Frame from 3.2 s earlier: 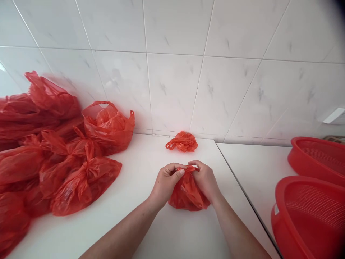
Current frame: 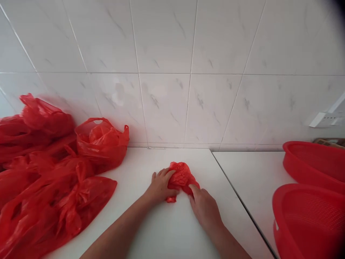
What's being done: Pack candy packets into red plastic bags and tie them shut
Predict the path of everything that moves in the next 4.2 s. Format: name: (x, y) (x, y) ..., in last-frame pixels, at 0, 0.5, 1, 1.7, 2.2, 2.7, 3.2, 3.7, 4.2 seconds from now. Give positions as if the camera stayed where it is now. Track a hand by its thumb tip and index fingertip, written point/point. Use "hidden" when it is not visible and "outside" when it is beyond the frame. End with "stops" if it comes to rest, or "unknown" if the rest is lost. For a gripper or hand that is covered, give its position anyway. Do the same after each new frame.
red plastic bag: (183, 180) (183, 176) (194, 170) (193, 166) (180, 171) (184, 193) (195, 196) (190, 197) (187, 214)
red plastic bag: (175, 176) (143, 160) (132, 158) stops
left hand: (173, 190)/(176, 171) (135, 169)/(136, 158) (170, 180)/(170, 167) (180, 184)/(176, 190) (161, 174)/(157, 171) (161, 171)/(162, 174) (168, 179)/(173, 179) (167, 173)/(169, 176) (175, 221)/(184, 200)
right hand: (193, 195)/(189, 192) (216, 187)/(214, 188) (196, 178)/(207, 172) (186, 181)/(187, 175) (208, 175)/(209, 175) (216, 230)/(205, 208) (252, 192)/(250, 186) (210, 205)/(209, 200) (215, 233)/(201, 205)

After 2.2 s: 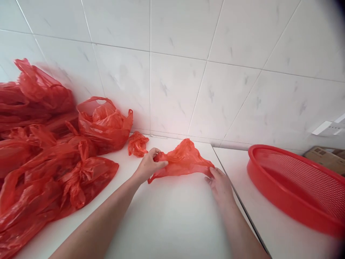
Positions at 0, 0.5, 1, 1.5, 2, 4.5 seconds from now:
red plastic bag: (183, 160) (186, 181) (198, 185) (191, 185) (187, 200) (197, 195)
handful of red and white candy packets: hidden hidden outside outside outside (325, 201)
left hand: (164, 161)/(160, 158) (164, 159)/(164, 161) (172, 167)/(176, 167) (171, 161)/(172, 164) (174, 205)/(183, 188) (185, 217)/(192, 220)
right hand: (210, 167)/(210, 167) (214, 216)/(204, 196) (254, 187)/(251, 182) (208, 194)/(207, 190) (211, 219)/(199, 193) (331, 209)/(313, 191)

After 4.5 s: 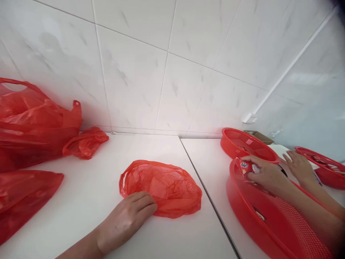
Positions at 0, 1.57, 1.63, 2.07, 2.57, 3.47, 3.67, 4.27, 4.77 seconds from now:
red plastic bag: (162, 189) (162, 189) (162, 189) (162, 189) (162, 189) (162, 189) (164, 192) (161, 168) (150, 170)
handful of red and white candy packets: (246, 167) (160, 180) (160, 180) (160, 180) (160, 180) (160, 180) (160, 180) (159, 164) (142, 167)
red and white candy packets: (259, 214) hidden hidden hidden (249, 159) (162, 193) (162, 193) hidden hidden

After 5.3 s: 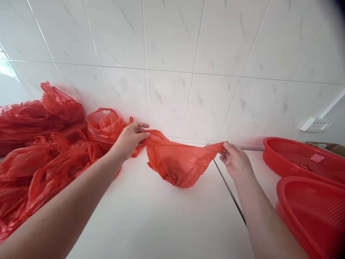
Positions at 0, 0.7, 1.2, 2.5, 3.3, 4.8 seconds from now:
red plastic bag: (181, 163) (186, 168) (181, 184) (184, 186) (191, 191) (13, 199)
left hand: (151, 134)/(150, 128) (161, 133)/(160, 132) (190, 148)/(195, 136) (177, 165)/(176, 168) (183, 192)/(184, 170) (41, 196)/(7, 185)
right hand: (222, 143)/(223, 147) (227, 138)/(226, 139) (185, 152)/(184, 149) (189, 156)/(184, 155) (200, 158)/(201, 153) (198, 168)/(199, 168)

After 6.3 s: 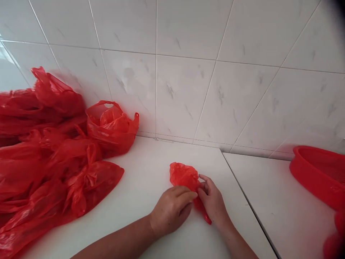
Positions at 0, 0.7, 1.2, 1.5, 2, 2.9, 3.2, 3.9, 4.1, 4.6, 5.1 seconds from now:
red plastic bag: (186, 180) (176, 186) (185, 189) (178, 196) (183, 171) (179, 186) (176, 175) (192, 202) (187, 212) (184, 197) (184, 200)
left hand: (188, 204)/(199, 200) (156, 159)/(154, 164) (160, 159)/(160, 165) (172, 169)/(167, 176) (167, 166)/(161, 165) (155, 155)/(149, 161) (150, 149)/(145, 154) (170, 199)/(180, 178) (170, 217)/(185, 187) (172, 196)/(181, 183) (172, 204)/(180, 182)
right hand: (199, 185)/(198, 175) (196, 194)/(197, 196) (224, 177)/(223, 175) (188, 196)/(181, 185) (195, 193)/(190, 185) (187, 213)/(183, 221) (201, 187)/(200, 186) (204, 199)/(203, 197) (199, 198)/(197, 203) (209, 202)/(200, 184) (209, 217)/(196, 187)

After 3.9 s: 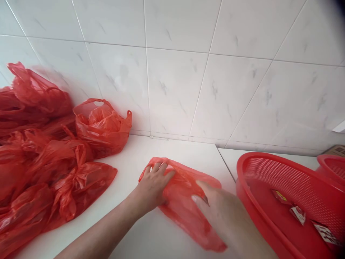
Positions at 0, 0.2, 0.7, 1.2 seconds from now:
red plastic bag: (186, 200) (182, 209) (179, 195) (179, 198)
left hand: (164, 198)/(175, 177) (164, 216)/(179, 185) (164, 195)/(175, 181) (166, 203)/(174, 180)
right hand: (197, 196)/(197, 194) (193, 196)/(191, 201) (203, 199)/(195, 181) (203, 214)/(190, 185)

